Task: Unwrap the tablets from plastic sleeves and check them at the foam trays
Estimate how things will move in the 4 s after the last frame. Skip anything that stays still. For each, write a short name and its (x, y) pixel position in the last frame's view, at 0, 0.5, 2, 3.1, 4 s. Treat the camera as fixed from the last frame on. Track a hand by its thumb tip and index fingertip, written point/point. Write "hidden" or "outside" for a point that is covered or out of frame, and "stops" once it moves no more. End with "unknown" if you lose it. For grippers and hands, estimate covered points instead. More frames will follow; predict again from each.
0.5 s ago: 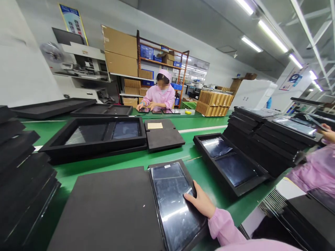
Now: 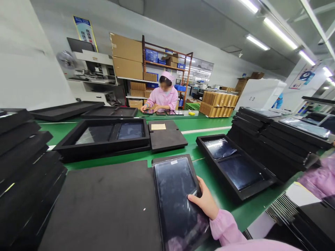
gray tablet in plastic sleeve: (179, 204) (192, 175) (133, 126) (172, 131) (159, 137)
large black foam tray lid: (123, 209) (143, 155) (101, 132) stops
right hand: (186, 194)/(191, 175) (197, 166)/(193, 173) (139, 119)/(140, 120) (178, 128)/(177, 129) (163, 126)/(165, 126)

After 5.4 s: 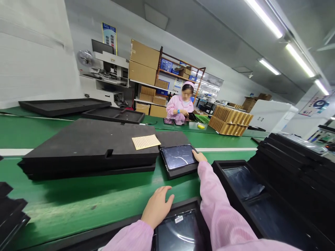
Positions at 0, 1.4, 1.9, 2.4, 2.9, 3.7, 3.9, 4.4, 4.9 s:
left hand: (170, 195)/(171, 189) (169, 193)/(170, 188) (161, 190)/(165, 183) unknown

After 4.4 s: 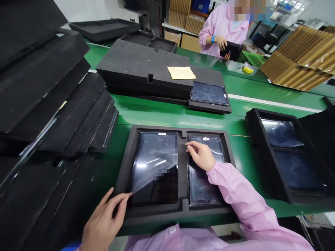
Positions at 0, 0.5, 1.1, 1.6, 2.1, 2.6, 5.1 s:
clear plastic film with white label: (154, 162) (148, 164) (145, 200) (164, 206) (157, 169) (154, 162) (154, 162)
left hand: (120, 203)/(130, 196) (118, 215)/(126, 207) (125, 202)/(107, 188) (124, 201)/(112, 185) (128, 199)/(124, 178) (185, 185)/(187, 170) (198, 172)/(182, 153)
right hand: (188, 146)/(183, 147) (176, 148)/(176, 139) (167, 208)/(161, 223) (177, 185)/(175, 196) (186, 147)/(182, 141) (229, 139)/(221, 137) (238, 182)/(228, 171)

